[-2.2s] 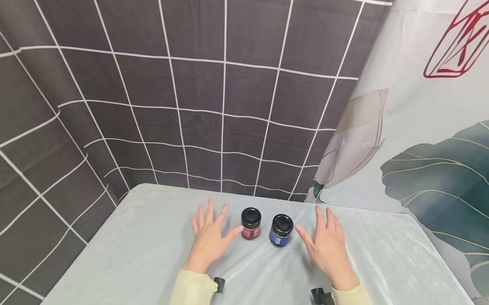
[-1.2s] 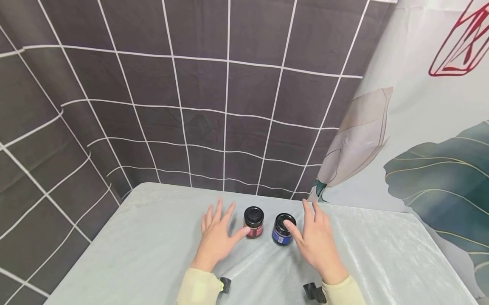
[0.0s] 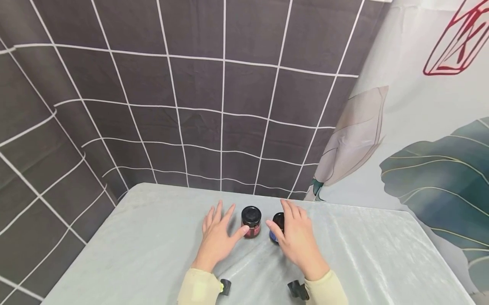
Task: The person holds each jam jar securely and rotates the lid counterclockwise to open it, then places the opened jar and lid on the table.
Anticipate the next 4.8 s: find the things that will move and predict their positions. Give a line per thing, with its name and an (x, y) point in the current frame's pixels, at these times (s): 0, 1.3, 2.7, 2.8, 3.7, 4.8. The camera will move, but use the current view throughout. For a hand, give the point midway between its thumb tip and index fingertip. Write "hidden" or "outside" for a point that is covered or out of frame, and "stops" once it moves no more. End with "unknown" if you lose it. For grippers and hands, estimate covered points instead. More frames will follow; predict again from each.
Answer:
right hand: (278, 211) (259, 210) (250, 211) stops

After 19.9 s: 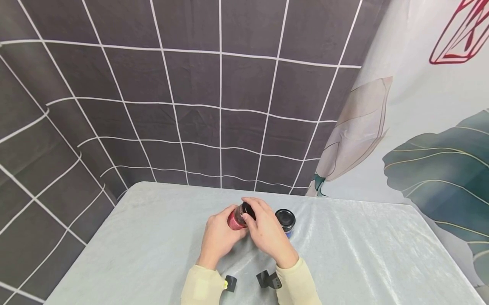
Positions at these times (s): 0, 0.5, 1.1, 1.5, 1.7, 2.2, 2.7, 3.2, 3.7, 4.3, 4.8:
left hand: (247, 220) (247, 221) (247, 221) (247, 220) (247, 219) (245, 219) (242, 218) (241, 218) (240, 218) (239, 218) (237, 216)

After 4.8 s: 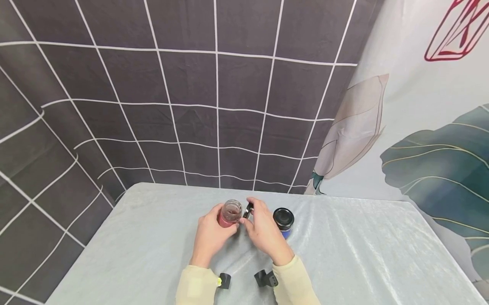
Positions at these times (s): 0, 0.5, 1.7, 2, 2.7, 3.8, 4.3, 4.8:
black jar lid with white inside: (248, 210) (247, 212) (246, 216) (245, 217) (245, 220) (244, 223) stops
right hand: (248, 209) (247, 210) (247, 214) (247, 216) (247, 219) (245, 223) stops

